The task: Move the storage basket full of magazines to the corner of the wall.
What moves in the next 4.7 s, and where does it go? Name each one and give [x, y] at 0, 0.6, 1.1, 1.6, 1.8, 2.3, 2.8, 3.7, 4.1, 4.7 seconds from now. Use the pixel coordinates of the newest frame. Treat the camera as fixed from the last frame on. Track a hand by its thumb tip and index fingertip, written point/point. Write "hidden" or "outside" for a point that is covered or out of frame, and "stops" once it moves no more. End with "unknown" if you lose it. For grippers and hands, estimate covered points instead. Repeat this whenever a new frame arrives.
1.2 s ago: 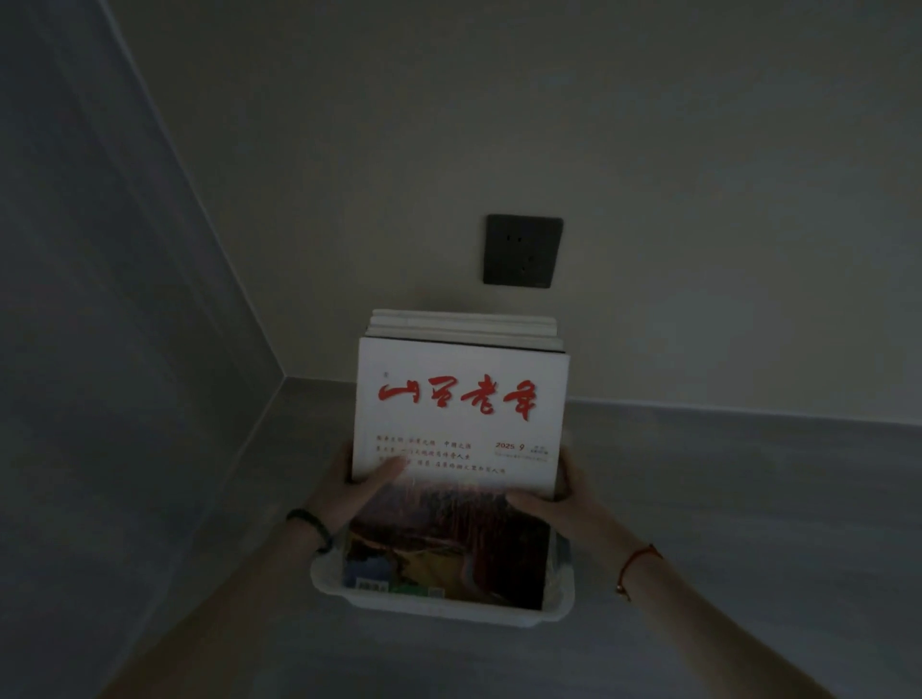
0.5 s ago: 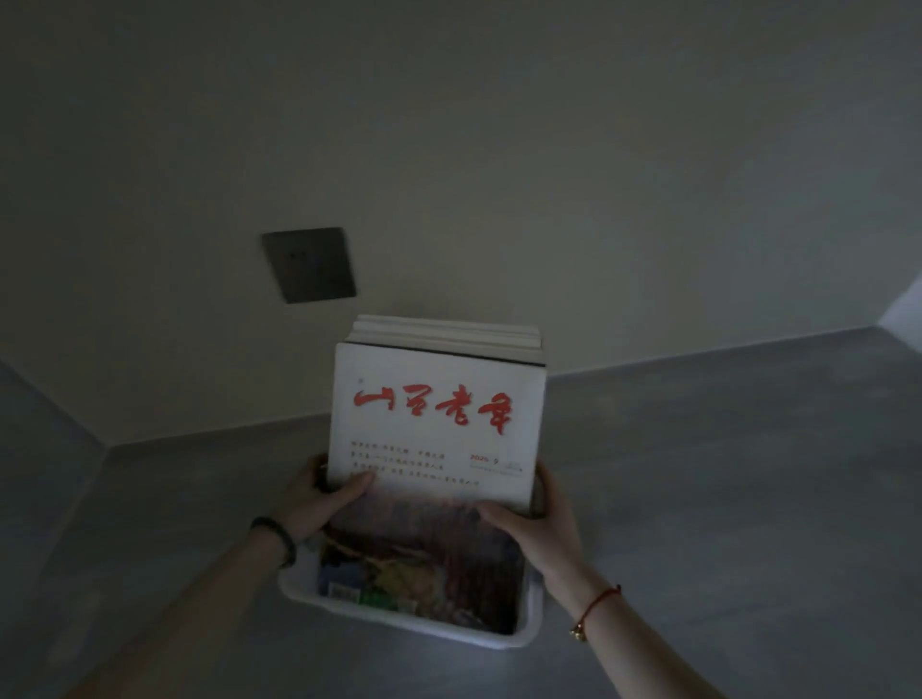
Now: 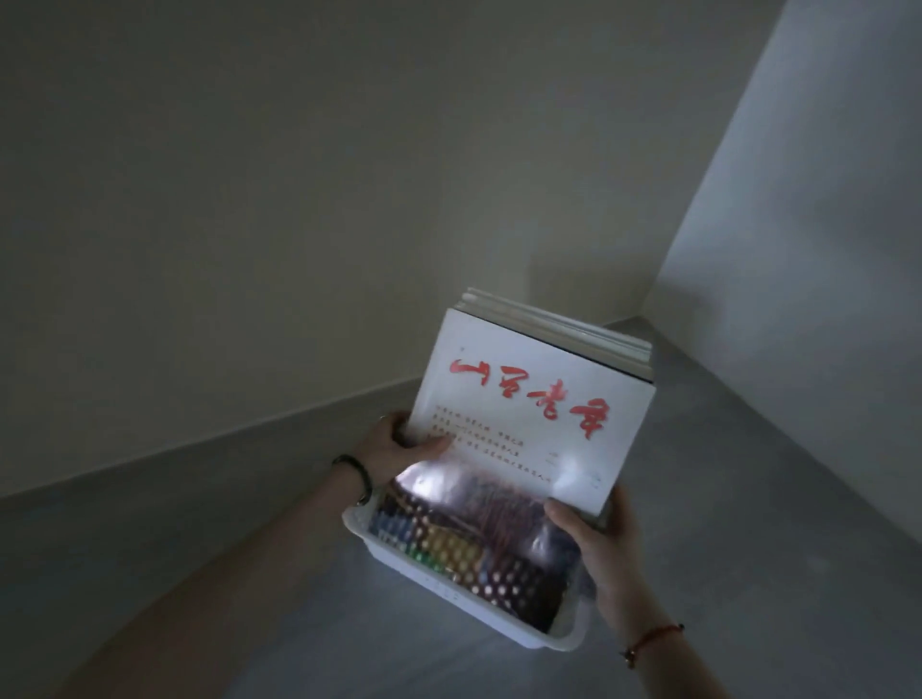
white plastic storage basket: [473, 579] [608, 517] [623, 489] [674, 384] [682, 364] [685, 352] [681, 346] [688, 336] stops
stack of magazines with red title: [510, 458] [650, 416] [660, 401] [719, 312] [722, 296] [722, 283] [721, 281] [727, 275] [741, 272] [735, 278]
left hand: [449, 444]/[440, 430] [554, 461]/[508, 419] [600, 470]/[533, 428] [643, 364]/[602, 333] [648, 346]/[612, 314] [650, 329]/[621, 317] [667, 350]/[644, 343] [696, 283]/[665, 287] [728, 270]/[680, 279] [713, 289]/[671, 297]
right hand: [545, 515]/[569, 478] [672, 473]/[699, 440] [693, 427]/[706, 386] [732, 339]/[771, 304] [733, 320]/[777, 287] [737, 308]/[778, 284] [733, 309]/[769, 293] [731, 304]/[777, 285] [740, 300]/[794, 283] [737, 322]/[781, 299]

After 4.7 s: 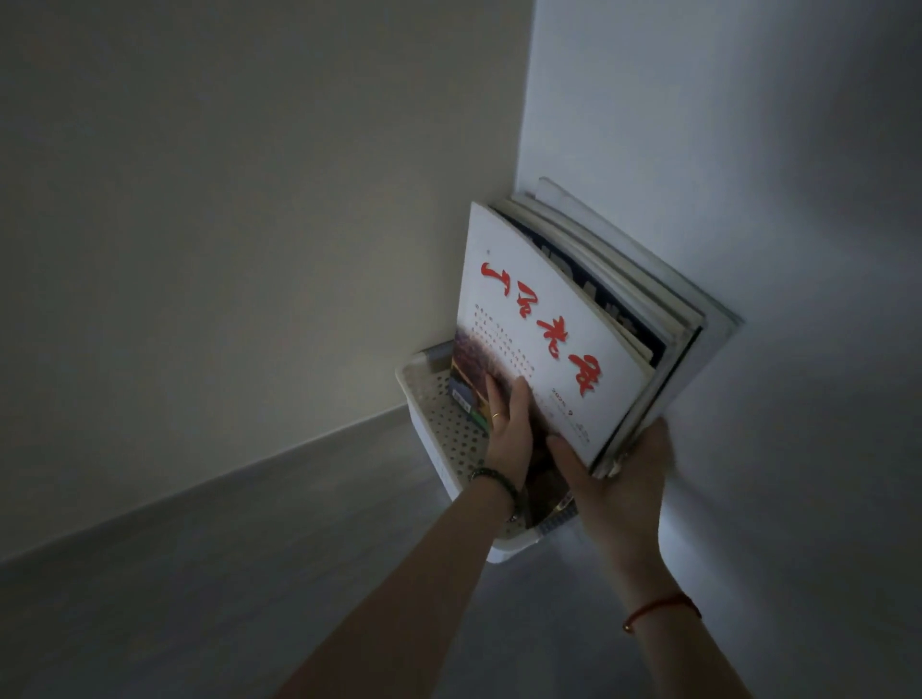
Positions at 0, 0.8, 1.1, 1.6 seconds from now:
left hand: [524, 370]/[489, 369] [491, 397]/[511, 407] [525, 393]/[572, 435] [440, 318]/[483, 351]
right hand: [548, 434]/[623, 388] [564, 484]/[623, 446] [572, 471]/[622, 449] [555, 492]/[619, 459]

